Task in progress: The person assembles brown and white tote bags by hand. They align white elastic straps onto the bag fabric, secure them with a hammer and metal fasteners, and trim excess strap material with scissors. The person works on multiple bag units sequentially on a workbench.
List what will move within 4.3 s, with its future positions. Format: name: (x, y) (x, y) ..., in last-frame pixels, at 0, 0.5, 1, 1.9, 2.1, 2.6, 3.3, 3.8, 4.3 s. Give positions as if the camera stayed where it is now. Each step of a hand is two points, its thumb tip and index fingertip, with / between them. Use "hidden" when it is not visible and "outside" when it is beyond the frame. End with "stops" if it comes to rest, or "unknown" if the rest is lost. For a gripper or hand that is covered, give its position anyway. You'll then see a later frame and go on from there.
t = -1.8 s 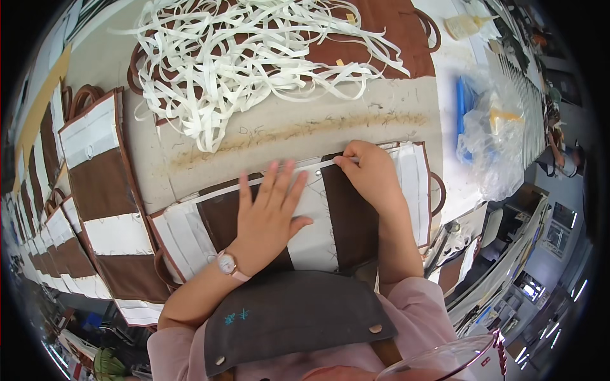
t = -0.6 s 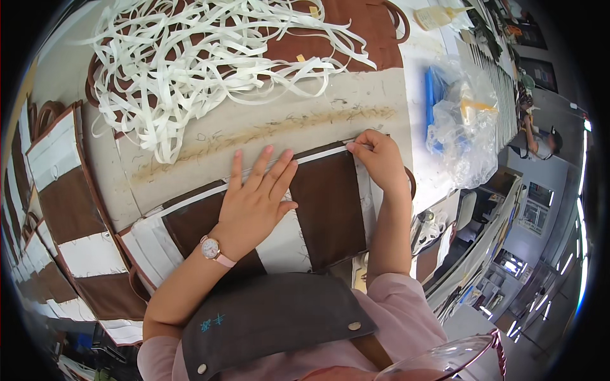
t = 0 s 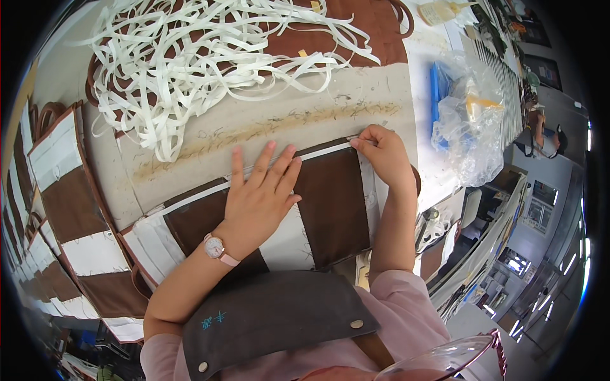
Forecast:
brown and white tote bag panel: (278, 217) (274, 215) (275, 213) (275, 212) (275, 214) (272, 215) (271, 232) (258, 239) (259, 237)
white elastic strap: (265, 170) (257, 174) (256, 175) (250, 175) (250, 176) (251, 170) (273, 163) stops
left hand: (295, 198)/(299, 157) (326, 188)/(337, 148) (334, 186)/(344, 145) (340, 183)/(352, 146) (339, 182)/(351, 146) (331, 189)/(342, 149) (194, 247)/(161, 220) (188, 246)/(158, 217) (184, 240)/(157, 215)
right hand: (353, 142)/(362, 147) (376, 144)/(380, 148) (374, 140)/(379, 145) (368, 164)/(371, 142) (369, 163)/(367, 140) (372, 165)/(364, 139) (188, 202)/(176, 187) (164, 204)/(163, 202) (169, 203)/(162, 202)

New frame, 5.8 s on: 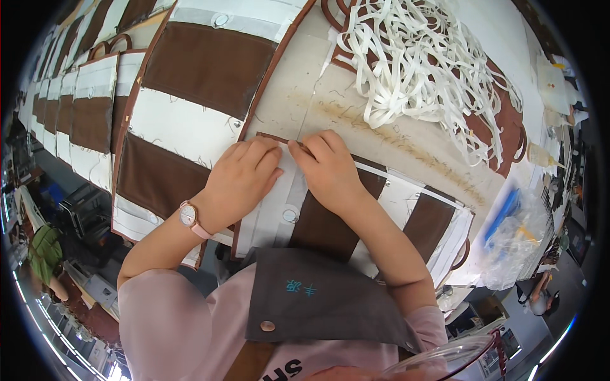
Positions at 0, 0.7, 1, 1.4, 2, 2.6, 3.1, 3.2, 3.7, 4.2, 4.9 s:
white elastic strap: (404, 182) (401, 181) (403, 182) (402, 181) (388, 173) (400, 178) (406, 181) stops
small thread scissors with cord: hidden hidden hidden hidden (438, 297) (466, 290) (329, 172) (325, 166) (320, 161) stops
left hand: (274, 174)/(279, 151) (272, 175)/(282, 143) (277, 179)/(287, 145) (281, 178)/(288, 145) (264, 160)/(277, 135) (278, 148)/(285, 123) (291, 145)/(292, 138) (290, 143)/(292, 138) stops
right hand: (303, 164)/(294, 145) (302, 161)/(297, 148) (311, 158)/(307, 149) (311, 161)/(305, 151) (438, 294)/(437, 296) (459, 286)/(455, 284) (330, 165)/(322, 182) (326, 163)/(320, 182) (321, 152)/(317, 174) (317, 153)/(316, 172) (320, 150)/(310, 172)

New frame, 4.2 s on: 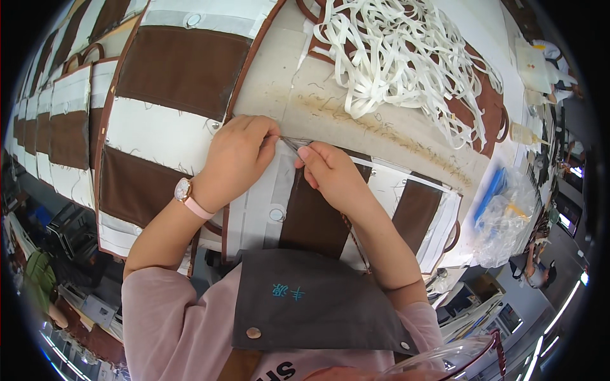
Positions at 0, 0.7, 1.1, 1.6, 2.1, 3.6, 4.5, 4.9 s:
small thread scissors with cord: (300, 154) (301, 159) (301, 158) (313, 161) (304, 179) (304, 178) (308, 161) (300, 142)
left hand: (270, 139)/(271, 134) (267, 140)/(270, 134) (266, 140)/(270, 134) (267, 152)/(269, 150) (272, 166)/(273, 171) (273, 166)/(274, 169) (270, 169)/(278, 162) (271, 170)/(280, 163)
right hand: (299, 148)/(299, 168) (302, 145)/(293, 168) (304, 137)/(293, 158) (302, 166)/(322, 164) (296, 186)/(307, 183) (308, 167)/(299, 193) (297, 164)/(302, 143) (291, 153)/(292, 140)

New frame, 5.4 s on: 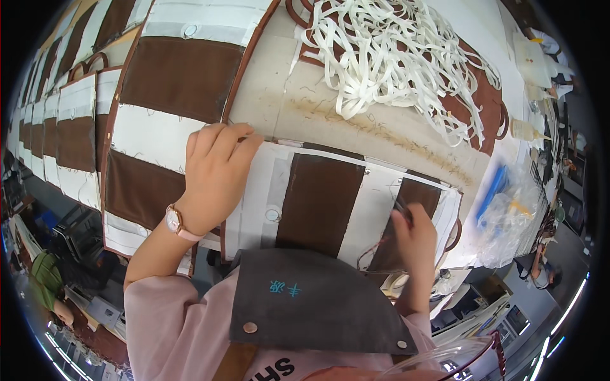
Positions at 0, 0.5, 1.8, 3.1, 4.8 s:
left hand: (253, 157)/(259, 137) (273, 198)/(278, 154) (266, 187)/(264, 145) (252, 173)/(255, 142) (262, 179)/(275, 149)
right hand: (397, 215)/(407, 215) (440, 230)/(449, 225) (274, 149)/(275, 142) (283, 162)/(276, 143) (290, 148)/(292, 142)

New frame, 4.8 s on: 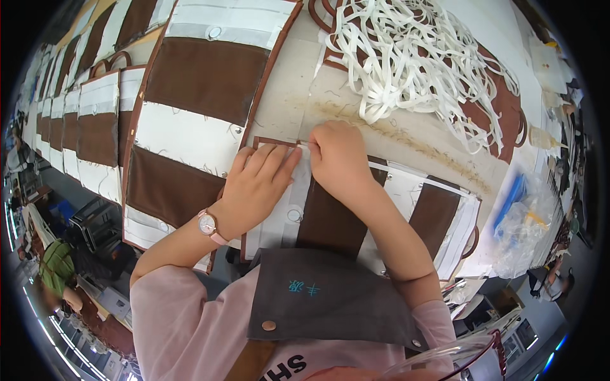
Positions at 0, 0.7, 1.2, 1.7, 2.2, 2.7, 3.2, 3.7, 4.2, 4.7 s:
left hand: (284, 180)/(298, 151) (279, 179)/(296, 148) (282, 173)/(294, 146) (312, 195)/(317, 159) (288, 173)/(291, 143) (290, 171)/(293, 147) (287, 167)/(289, 140) (303, 172)/(309, 143) (312, 179)/(317, 151) (309, 177)/(314, 151)
right hand: (313, 150)/(315, 145) (311, 164)/(305, 154) (310, 164)/(303, 152) (328, 158)/(326, 149) (312, 162)/(306, 154) (307, 171)/(303, 159) (304, 168)/(298, 160) (331, 150)/(329, 143) (328, 153)/(326, 148) (331, 170)/(324, 162)

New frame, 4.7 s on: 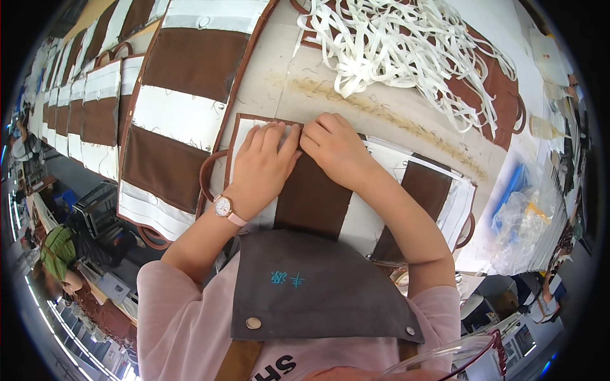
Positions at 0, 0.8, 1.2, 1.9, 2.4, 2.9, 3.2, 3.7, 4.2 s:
left hand: (292, 155)/(295, 128) (293, 163)/(298, 132) (289, 163)/(298, 130) (287, 165)/(293, 132) (304, 171)/(311, 136) (303, 165)/(302, 130) (289, 161)/(287, 126) (312, 175)/(318, 142) (303, 165)/(311, 134)
right hand: (313, 147)/(306, 139) (305, 128)/(304, 121) (307, 136)/(304, 131) (305, 150)/(302, 140) (326, 144)/(324, 135) (319, 156)/(318, 147) (317, 151)/(311, 135) (347, 150)/(342, 141) (344, 164)/(342, 154)

